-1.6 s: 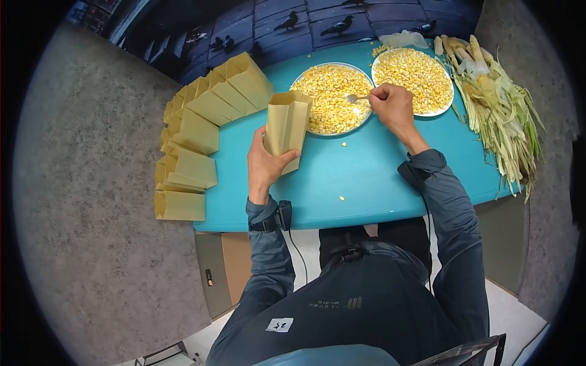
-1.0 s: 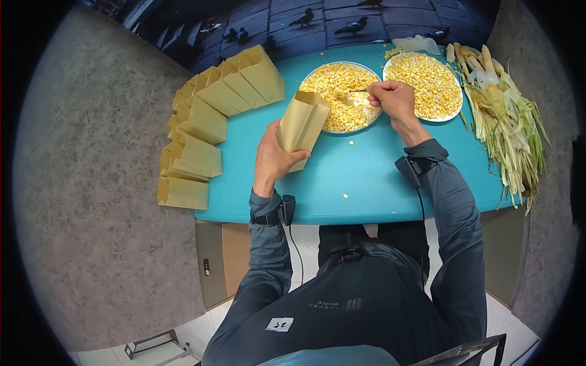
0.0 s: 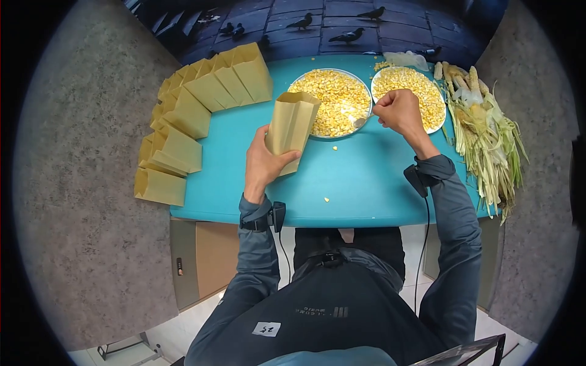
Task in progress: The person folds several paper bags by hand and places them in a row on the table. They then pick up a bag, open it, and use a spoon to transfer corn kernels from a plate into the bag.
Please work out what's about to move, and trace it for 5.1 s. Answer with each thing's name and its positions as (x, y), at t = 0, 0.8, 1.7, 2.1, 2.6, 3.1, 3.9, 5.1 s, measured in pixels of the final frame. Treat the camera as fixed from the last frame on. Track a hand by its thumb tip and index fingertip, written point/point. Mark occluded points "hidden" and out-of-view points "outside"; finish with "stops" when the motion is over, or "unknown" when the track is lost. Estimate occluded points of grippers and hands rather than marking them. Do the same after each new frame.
small metal spoon: (366, 118) (349, 111) (358, 94) (355, 110) (346, 104) (335, 87) (348, 106) (359, 99)
right hand: (376, 108)/(378, 112) (359, 107)/(359, 108) (368, 94)/(368, 92) (363, 106)/(364, 108) (359, 100)/(359, 101) (350, 86)/(351, 85) (355, 107)/(356, 108) (369, 99)/(369, 99)

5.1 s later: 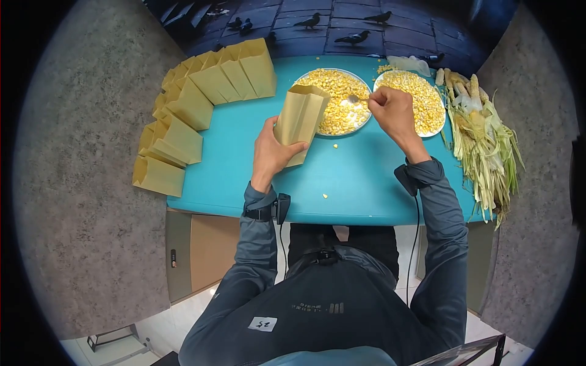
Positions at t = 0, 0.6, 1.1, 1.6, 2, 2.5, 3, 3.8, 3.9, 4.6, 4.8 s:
brown paper bag: (301, 122) (291, 126) (301, 121) (301, 122) (287, 124) (290, 122) (283, 107) (287, 113) (286, 113) (290, 117) (291, 118)
small metal spoon: (362, 99) (348, 109) (346, 86) (344, 90) (359, 110) (355, 103) (361, 87) (350, 103) (349, 104) (352, 94) (346, 83)
left hand: (307, 146)/(282, 120) (298, 150)/(272, 124) (306, 148)/(280, 120) (307, 149)/(281, 122) (301, 149)/(272, 126) (298, 151)/(269, 122) (294, 134)/(270, 106) (294, 139)/(272, 111) stops
right hand: (372, 99)/(372, 99) (355, 109)/(356, 109) (364, 88)/(363, 88) (362, 101)/(361, 99) (371, 106)/(371, 105) (361, 102)/(363, 98) (367, 87)/(367, 84) (360, 100)/(362, 100) (358, 101)/(361, 101) (363, 92)/(366, 91) (360, 80)/(362, 78)

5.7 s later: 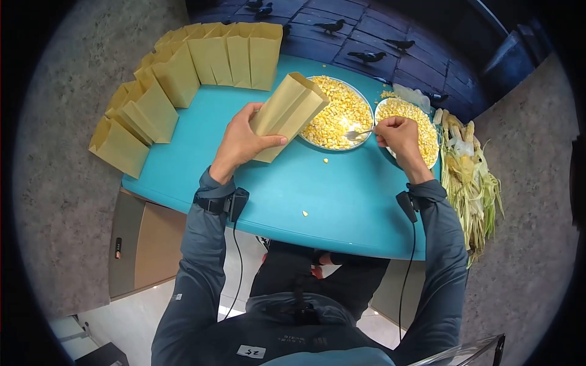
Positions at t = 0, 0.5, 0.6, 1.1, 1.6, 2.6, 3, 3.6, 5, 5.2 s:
brown paper bag: (287, 114) (288, 116) (288, 116) (289, 116) (287, 113) (298, 115) (305, 117) (297, 110) stops
small metal spoon: (363, 133) (354, 119) (359, 115) (342, 86) (364, 113) (368, 94) (345, 94) (363, 121) (362, 121) (344, 118)
left hand: (286, 141)/(268, 107) (287, 143)/(267, 109) (287, 143)/(267, 109) (287, 143)/(269, 109) (287, 141)/(266, 106) (294, 140)/(274, 105) (304, 143)/(286, 108) (295, 137)/(275, 102) stops
right hand: (376, 128)/(378, 129) (367, 119)/(368, 118) (372, 116)/(373, 115) (359, 84)/(361, 84) (378, 115)/(380, 111) (383, 96)/(385, 96) (355, 102)/(356, 99) (374, 122)/(374, 122) (371, 118)/(373, 116) (356, 116)/(358, 117)

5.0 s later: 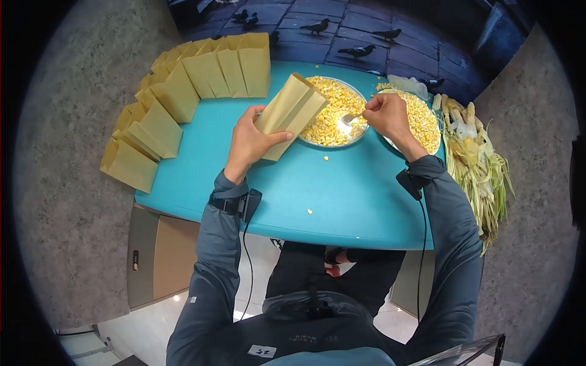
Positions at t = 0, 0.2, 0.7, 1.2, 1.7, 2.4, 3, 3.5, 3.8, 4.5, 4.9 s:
small metal spoon: (356, 115) (340, 115) (349, 95) (338, 83) (338, 111) (341, 87) (358, 116) (342, 109) (355, 91) (355, 113) (337, 112)
right hand: (365, 111)/(367, 109) (351, 112)/(353, 112) (365, 94)/(367, 93) (352, 90)/(353, 85) (346, 112)/(349, 111) (357, 85)/(359, 84) (371, 110)/(371, 109) (353, 110)/(355, 108) (368, 92)/(371, 90) (367, 109)/(366, 105) (345, 111)/(348, 111)

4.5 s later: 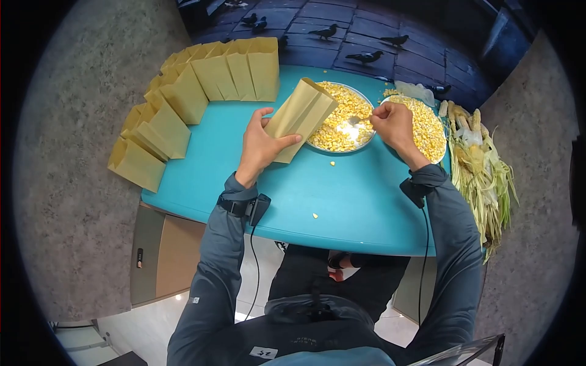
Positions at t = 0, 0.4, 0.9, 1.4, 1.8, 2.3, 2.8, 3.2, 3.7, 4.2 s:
small metal spoon: (362, 119) (344, 118) (364, 94) (356, 89) (344, 121) (359, 104) (340, 97) (339, 91) (351, 117) (359, 110)
left hand: (300, 139)/(271, 110) (298, 135)/(268, 109) (302, 141)/(276, 111) (302, 139)/(275, 113) (298, 133)/(273, 111) (300, 135)/(277, 114) (305, 141)/(281, 115) (306, 148)/(285, 117) (302, 141)/(281, 114) (301, 137)/(279, 113)
right hand: (373, 116)/(373, 111) (352, 117)/(355, 117) (378, 94)/(380, 92) (372, 98)/(370, 96) (353, 121)/(355, 121) (371, 105)/(373, 104) (353, 99)/(352, 96) (357, 98)/(357, 97) (362, 117)/(362, 117) (368, 111)/(370, 110)

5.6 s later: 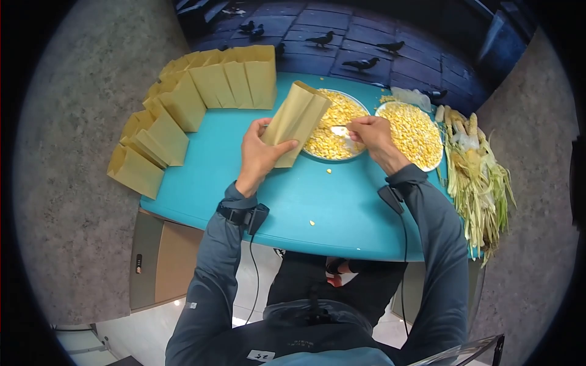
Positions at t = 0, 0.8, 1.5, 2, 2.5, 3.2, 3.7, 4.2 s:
brown paper bag: (295, 122) (305, 130) (295, 121) (300, 125) stops
small metal spoon: (340, 126) (340, 105) (337, 128) (358, 109) (337, 101) (338, 129) (360, 96) (363, 117)
left hand: (296, 143)/(274, 122) (304, 154)/(283, 125) (296, 140)/(275, 121) (298, 144)/(274, 122) (303, 150)/(279, 123) (297, 142)/(273, 122) stops
right hand: (347, 127)/(349, 126) (354, 101)/(357, 101) (347, 127)/(350, 128) (369, 109)/(373, 109) (351, 107)/(351, 103) (347, 128)/(348, 128) (375, 98)/(377, 97) (374, 116)/(374, 115)

